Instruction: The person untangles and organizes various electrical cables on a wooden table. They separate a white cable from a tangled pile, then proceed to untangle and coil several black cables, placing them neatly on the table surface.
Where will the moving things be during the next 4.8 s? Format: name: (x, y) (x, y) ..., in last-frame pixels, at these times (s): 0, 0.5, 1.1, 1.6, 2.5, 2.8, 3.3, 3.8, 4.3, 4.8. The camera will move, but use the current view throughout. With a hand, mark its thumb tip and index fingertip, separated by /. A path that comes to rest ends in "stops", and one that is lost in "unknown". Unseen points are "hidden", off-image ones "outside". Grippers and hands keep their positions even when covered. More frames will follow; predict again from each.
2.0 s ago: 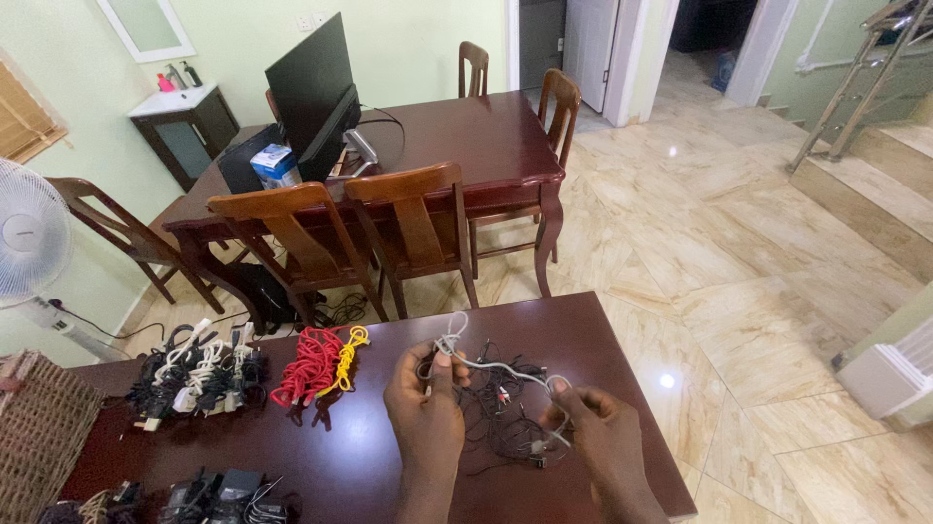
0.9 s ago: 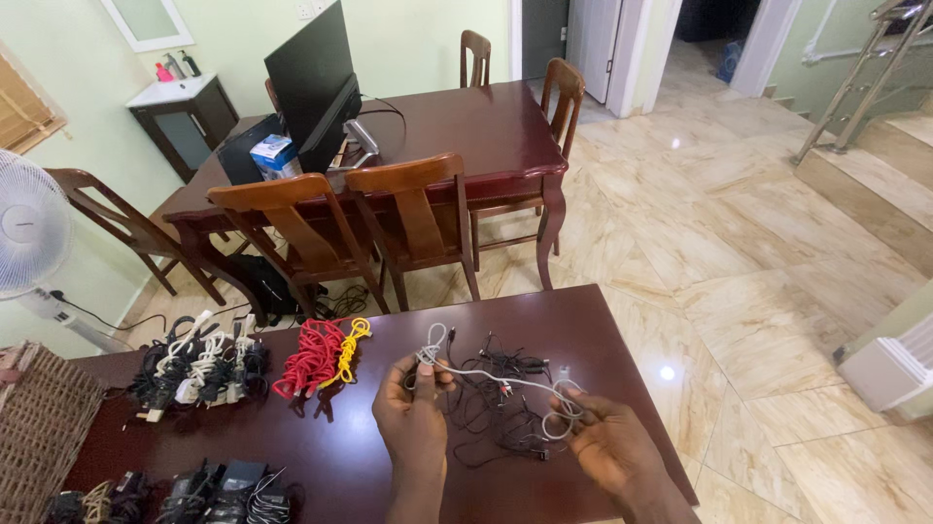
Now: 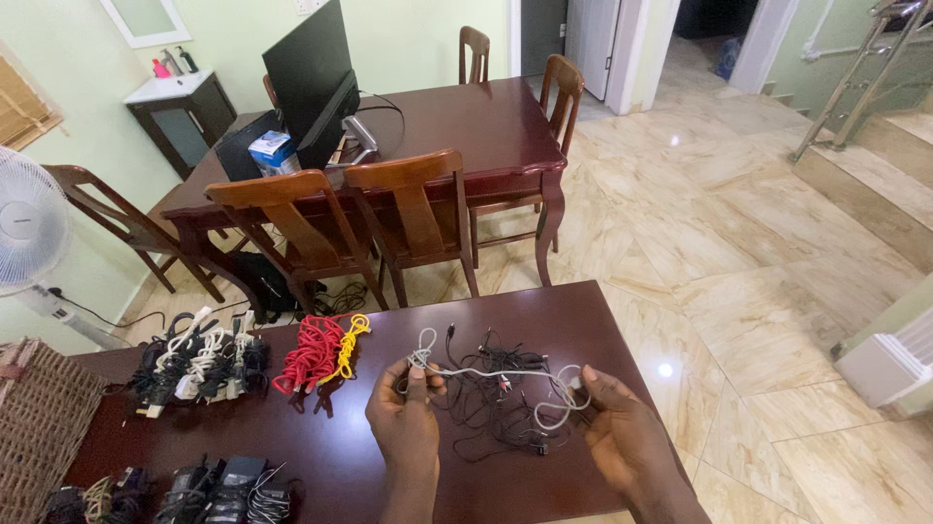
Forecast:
grey USB cable: (466, 371) (466, 375) (444, 361) (435, 332) (472, 276) (461, 279) (489, 294) (507, 276) (468, 278) (468, 301)
left hand: (417, 369)/(422, 361) (415, 367)/(420, 359) (368, 343)/(369, 333) (357, 305)/(362, 297) (466, 271)/(472, 265) (447, 283)/(448, 279) (470, 314)/(493, 301) (499, 297)/(509, 257) (451, 289)/(459, 264) (453, 315)/(462, 287)
right hand: (591, 372)/(583, 375) (584, 378)/(585, 378) (596, 398)/(599, 413) (599, 404)/(602, 433) (501, 315)/(486, 327) (488, 350)/(485, 357) (505, 258)/(534, 275) (512, 285)/(512, 303) (484, 341)/(512, 368) (486, 376)/(501, 393)

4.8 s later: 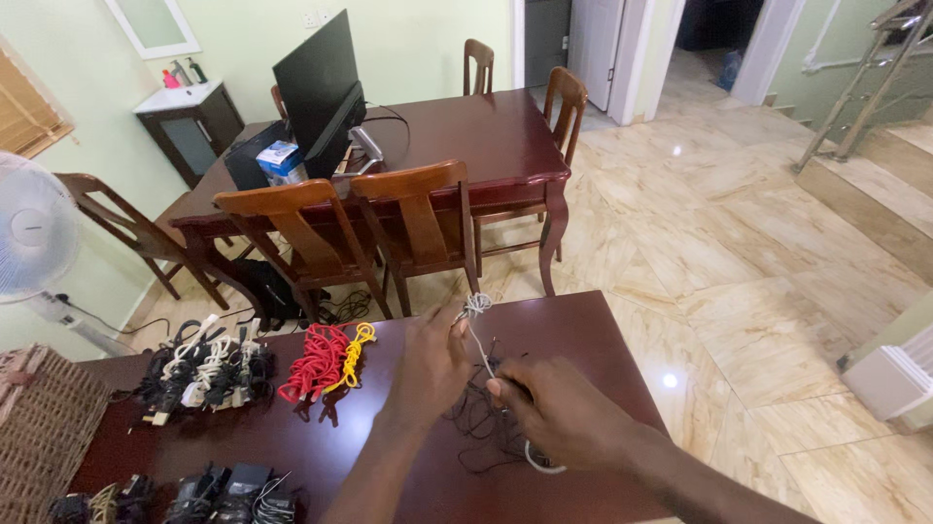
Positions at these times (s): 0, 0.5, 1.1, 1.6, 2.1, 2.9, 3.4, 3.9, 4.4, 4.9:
grey USB cable: (474, 310) (505, 342) (541, 338) (504, 318) (463, 315) (538, 400) (524, 340) (487, 331) (468, 324) (500, 348)
left hand: (459, 324)/(468, 297) (483, 348)/(502, 332) (515, 349)/(513, 300) (486, 332)/(492, 307) (456, 333)/(451, 313) (508, 403)/(532, 391) (509, 357)/(516, 340) (476, 348)/(471, 329) (462, 339)/(457, 320) (469, 361)/(483, 342)
right hand: (492, 386)/(507, 402) (514, 357)/(508, 356) (528, 340)/(528, 353) (520, 383)/(520, 395) (510, 414)/(503, 409) (549, 318)/(549, 337) (526, 374)/(521, 394) (495, 407)/(503, 430) (494, 416)/(505, 427) (520, 378)/(525, 376)

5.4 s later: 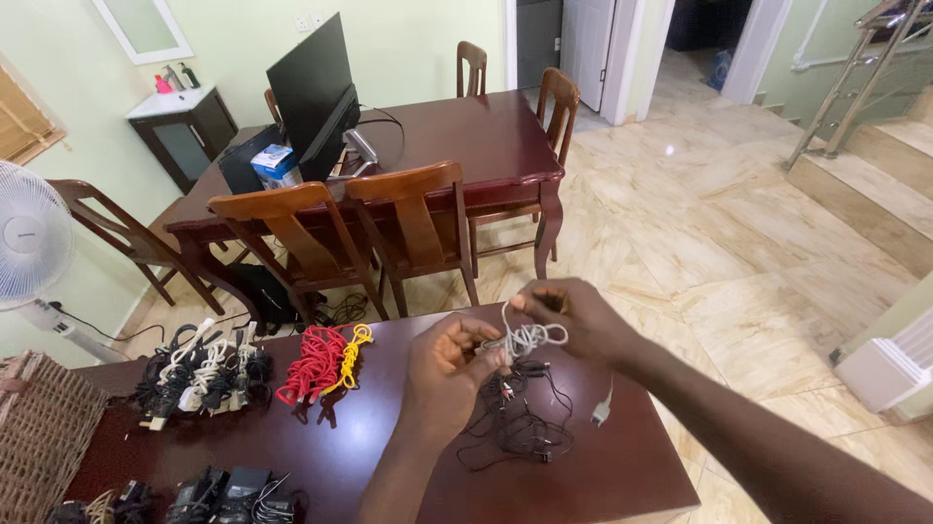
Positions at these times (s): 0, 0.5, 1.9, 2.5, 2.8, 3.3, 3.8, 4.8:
grey USB cable: (522, 339) (479, 326) (525, 361) (480, 325) (483, 328) (461, 319) (523, 399) (476, 370)
left hand: (502, 353)/(500, 333) (463, 342)/(465, 315) (504, 373)/(504, 333) (461, 347)/(465, 313) (461, 347)/(465, 319) (440, 341)/(445, 314) (502, 408)/(515, 387) (471, 386)/(475, 373)
right hand: (516, 307)/(524, 325) (494, 379)/(516, 404) (518, 313)/(528, 328) (500, 392)/(512, 408) (500, 394)/(508, 413) (515, 398)/(521, 398) (534, 314)/(541, 334) (518, 362)/(518, 355)

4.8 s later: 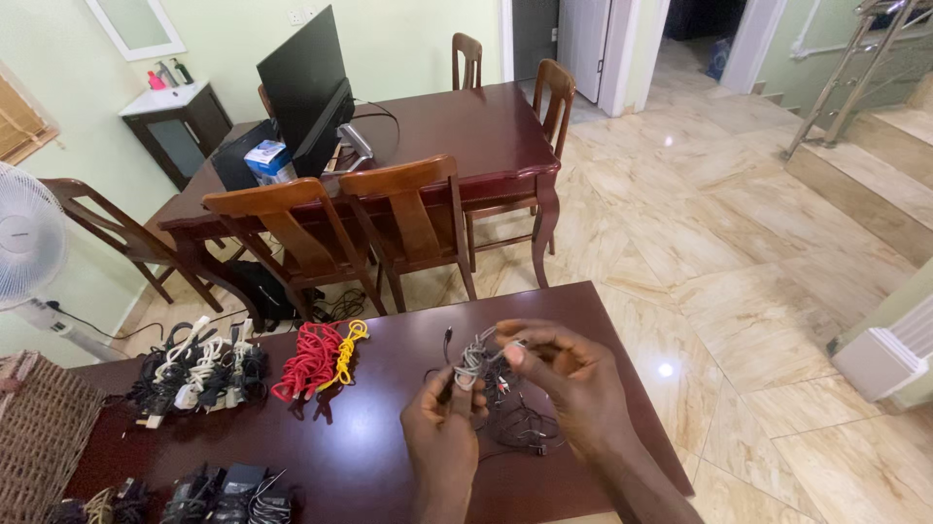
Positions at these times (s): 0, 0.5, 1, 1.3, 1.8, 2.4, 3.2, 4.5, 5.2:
grey USB cable: (472, 361) (480, 367) (501, 384) (504, 387) (518, 388) (559, 416) (482, 372) (367, 447) (363, 454)
left hand: (468, 378)/(472, 364) (474, 389)/(484, 377) (494, 405)/(490, 389) (497, 411)/(498, 388) (509, 409)/(507, 386) (553, 427)/(544, 425) (456, 398)/(475, 400) (384, 475)/(387, 475) (445, 429)/(438, 408)
right hand: (513, 352)/(514, 345) (510, 363)/(510, 353) (526, 357)/(533, 350) (527, 356)/(527, 347) (541, 337)/(528, 350) (578, 338)/(576, 365) (493, 333)/(474, 338) (364, 452)/(376, 453) (417, 395)/(426, 383)

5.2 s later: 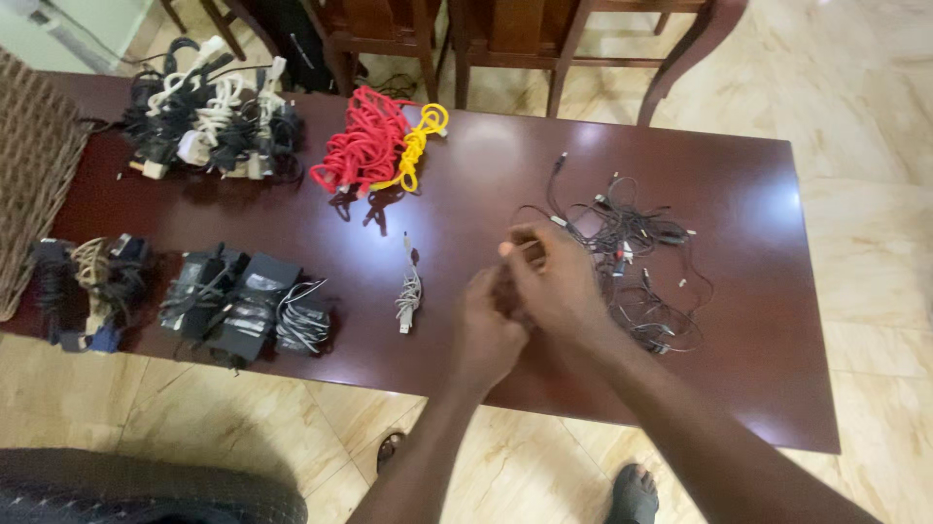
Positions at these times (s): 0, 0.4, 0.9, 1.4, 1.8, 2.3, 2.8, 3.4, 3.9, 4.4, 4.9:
thin black cable: hidden hidden (649, 280) (671, 212) (628, 232) (605, 214) (592, 162) (615, 168) (668, 199) (640, 177) (590, 165)
tangle of black cables: (630, 262) (630, 262) (669, 253) (662, 250) (685, 262) (665, 254) (628, 254) (642, 262) (658, 286) (654, 281) (624, 262)
left hand: (529, 302)/(527, 274) (611, 295)/(605, 290) (685, 231)/(685, 238) (669, 185)/(665, 197) (677, 257)/(677, 224) (646, 216)/(627, 222) (632, 147)/(627, 172) (644, 99)/(633, 132) (673, 233)/(664, 210) (650, 168)/(649, 178) (570, 119)/(582, 143)
right hand: (503, 249)/(513, 236) (637, 257)/(628, 235) (650, 270)/(658, 245) (693, 257)/(693, 246) (673, 244)/(657, 236) (656, 283)/(656, 276) (675, 278)/(681, 261) (658, 225)/(649, 219) (723, 168)/(701, 169) (638, 237)/(643, 208) (668, 258)/(667, 245)

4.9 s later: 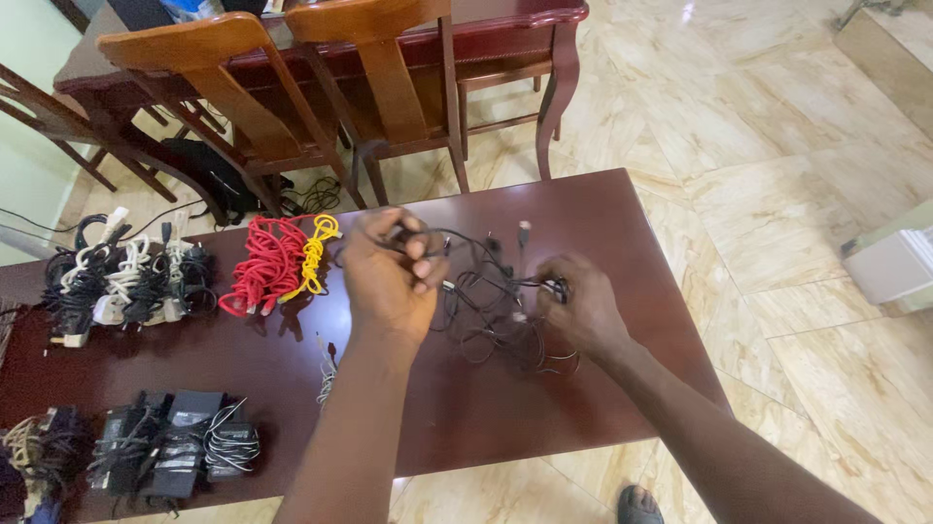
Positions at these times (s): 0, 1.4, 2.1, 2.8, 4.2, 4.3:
thin black cable: (437, 236) (532, 255) (523, 248) (519, 227) (492, 285) (497, 293)
tangle of black cables: (506, 306) (543, 324) (543, 324) (543, 324) (543, 324) hidden
left hand: (388, 211)/(404, 227) (533, 287)/(531, 252) (492, 272)/(506, 276) (475, 237)/(498, 241) (434, 202)/(472, 238) (447, 212)/(472, 241)
right hand: (546, 291)/(543, 279) (541, 235)/(534, 249) (564, 228)/(556, 233) (540, 224)/(528, 237) (504, 310)/(508, 294) (513, 319)/(514, 306)

